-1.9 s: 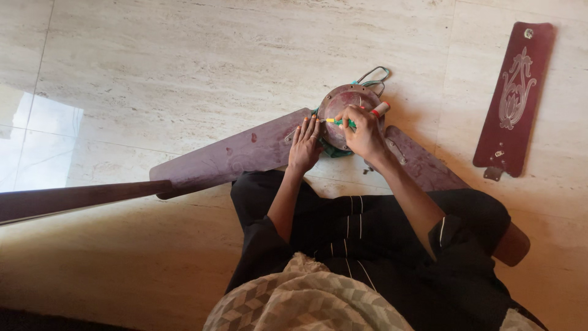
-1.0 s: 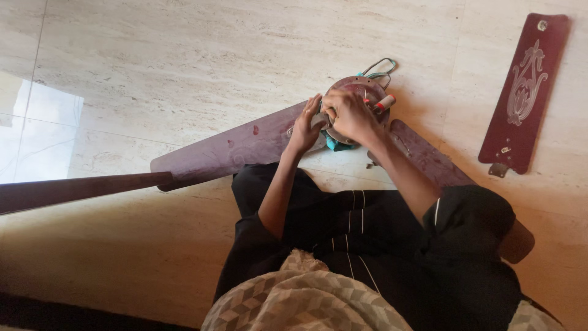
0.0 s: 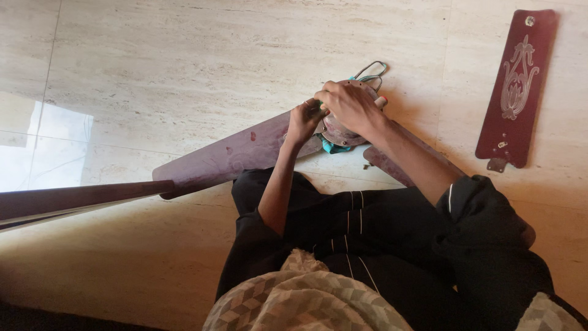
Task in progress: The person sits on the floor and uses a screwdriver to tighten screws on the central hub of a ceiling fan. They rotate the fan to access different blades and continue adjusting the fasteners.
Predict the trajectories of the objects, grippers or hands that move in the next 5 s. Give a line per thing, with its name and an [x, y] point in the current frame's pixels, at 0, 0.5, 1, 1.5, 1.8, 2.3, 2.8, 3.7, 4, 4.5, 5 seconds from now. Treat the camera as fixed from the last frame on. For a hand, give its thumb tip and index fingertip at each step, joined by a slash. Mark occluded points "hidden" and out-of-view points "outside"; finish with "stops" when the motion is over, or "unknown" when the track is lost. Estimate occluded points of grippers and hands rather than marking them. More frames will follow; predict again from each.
left hand: [327, 111]/[325, 102] [328, 114]/[324, 109] [329, 116]/[325, 110] [329, 113]/[326, 109] [329, 113]/[324, 109] [327, 113]/[324, 109] [325, 109]/[325, 104] [322, 116]/[316, 116] [320, 112]/[320, 102] [323, 114]/[320, 105] [320, 112]/[320, 110]
right hand: [329, 100]/[321, 95] [309, 108]/[328, 90] [338, 109]/[325, 108] [340, 108]/[326, 106] [339, 109]/[326, 105] [332, 113]/[327, 107] [323, 109]/[328, 106] [324, 112]/[324, 114] [326, 112]/[322, 105] [322, 110]/[321, 99] [332, 106]/[332, 108]

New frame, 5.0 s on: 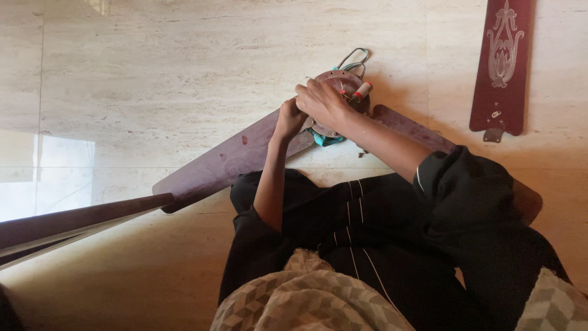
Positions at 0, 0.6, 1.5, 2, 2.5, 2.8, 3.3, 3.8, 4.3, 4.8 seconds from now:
left hand: [308, 108]/[307, 106] [305, 111]/[304, 108] [313, 112]/[310, 109] [323, 113]/[319, 91] [312, 109]/[307, 104] [310, 110]/[310, 101] [313, 110]/[312, 105] [307, 111]/[306, 106] [314, 110]/[306, 111] [317, 113]/[310, 95]
right hand: [317, 100]/[317, 102] [308, 103]/[311, 105] [319, 108]/[316, 103] [316, 92]/[323, 95] [315, 108]/[310, 106] [315, 109]/[313, 105] [323, 107]/[323, 102] [305, 98]/[307, 101] [307, 108]/[310, 105] [297, 108]/[300, 104]

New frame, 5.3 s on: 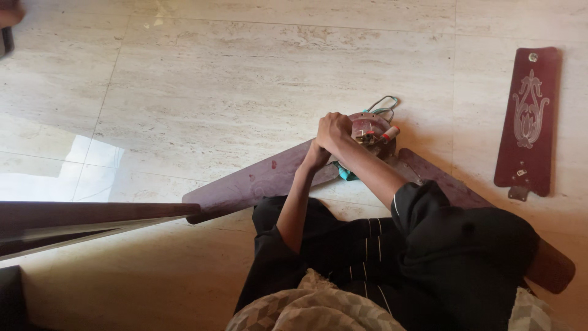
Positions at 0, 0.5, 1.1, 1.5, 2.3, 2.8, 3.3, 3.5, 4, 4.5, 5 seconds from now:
left hand: [332, 141]/[335, 135] [336, 140]/[334, 132] [336, 143]/[331, 134] [339, 140]/[330, 127] [338, 142]/[331, 130] [339, 150]/[330, 137] [330, 141]/[329, 146] [319, 138]/[325, 145] [340, 149]/[331, 148] [339, 143]/[334, 146] [340, 190]/[328, 160]
right hand: [326, 139]/[331, 131] [324, 139]/[332, 135] [310, 141]/[309, 132] [305, 143]/[308, 139] [304, 146]/[311, 138] [309, 148]/[317, 140] [312, 151]/[319, 148] [309, 154]/[318, 152] [328, 140]/[331, 141] [331, 137]/[331, 142] [338, 133]/[336, 136]

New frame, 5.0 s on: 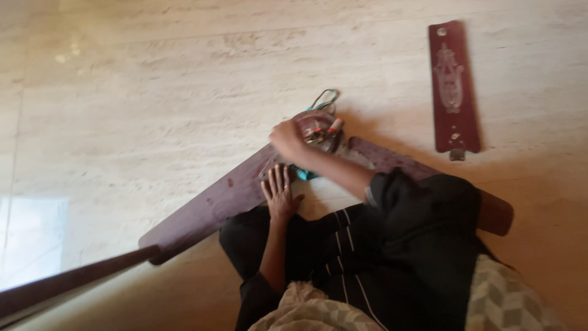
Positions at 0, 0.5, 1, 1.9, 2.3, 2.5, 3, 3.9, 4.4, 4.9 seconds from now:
green and yellow screwdriver: hidden [298, 141] [306, 149] [305, 151] [291, 147] [289, 143] [291, 142] [293, 141] hidden hidden
left hand: [303, 196]/[284, 169] [304, 194]/[283, 165] [304, 192]/[283, 164] [305, 192]/[283, 163] [305, 192]/[284, 163] [304, 194]/[284, 164] [304, 193]/[284, 164] [303, 192]/[283, 163] [302, 188]/[282, 163] [287, 142]/[283, 142]
right hand: [288, 140]/[287, 144] [314, 135]/[312, 136] [317, 155]/[311, 145] [313, 159]/[313, 148] [296, 148]/[297, 146] [289, 128]/[293, 125] [298, 143]/[298, 138] [304, 132]/[306, 133] [291, 139]/[295, 141] [288, 137]/[290, 130]

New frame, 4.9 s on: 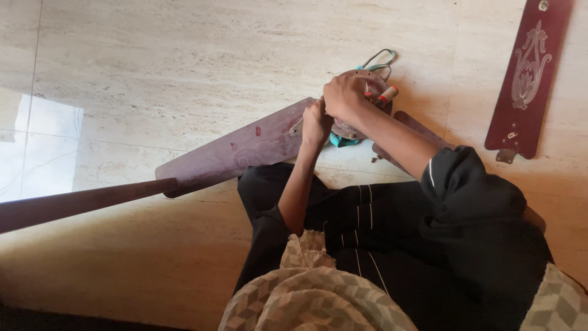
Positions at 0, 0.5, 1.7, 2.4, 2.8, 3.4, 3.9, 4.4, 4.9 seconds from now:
green and yellow screwdriver: hidden hidden hidden hidden hidden hidden [351, 107] [477, 123] [550, 156]
left hand: [332, 108]/[328, 106] [327, 110]/[324, 110] [324, 105]/[322, 108] [324, 105]/[323, 106] [325, 104]/[324, 104] [327, 102]/[328, 101] [344, 115]/[351, 114] [327, 174]/[318, 153] [229, 237]/[222, 229]
right hand: [335, 103]/[339, 95] [334, 104]/[333, 105] [325, 96]/[325, 99] [331, 100]/[328, 96] [331, 97]/[328, 94] [322, 91]/[327, 84] [350, 116]/[348, 117] [465, 142]/[463, 140] [512, 152]/[529, 164]

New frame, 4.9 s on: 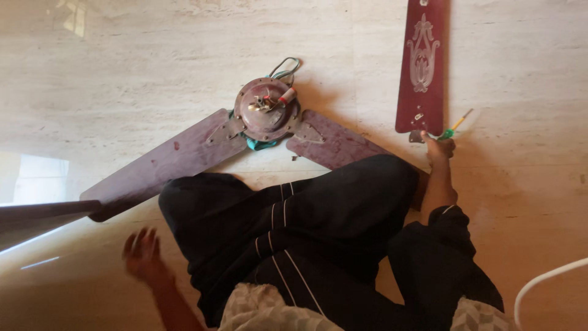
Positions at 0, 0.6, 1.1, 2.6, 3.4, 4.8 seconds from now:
green and yellow screwdriver: [456, 126] [422, 129] [427, 134] [438, 131] [405, 175] [419, 99]
left hand: [139, 239]/[133, 232] [121, 291]/[116, 285] unknown
right hand: [422, 127]/[443, 137] [403, 146]/[440, 136] [405, 150]/[442, 139] [412, 146]/[449, 140] [407, 186]/[415, 178] [396, 121]/[435, 108]

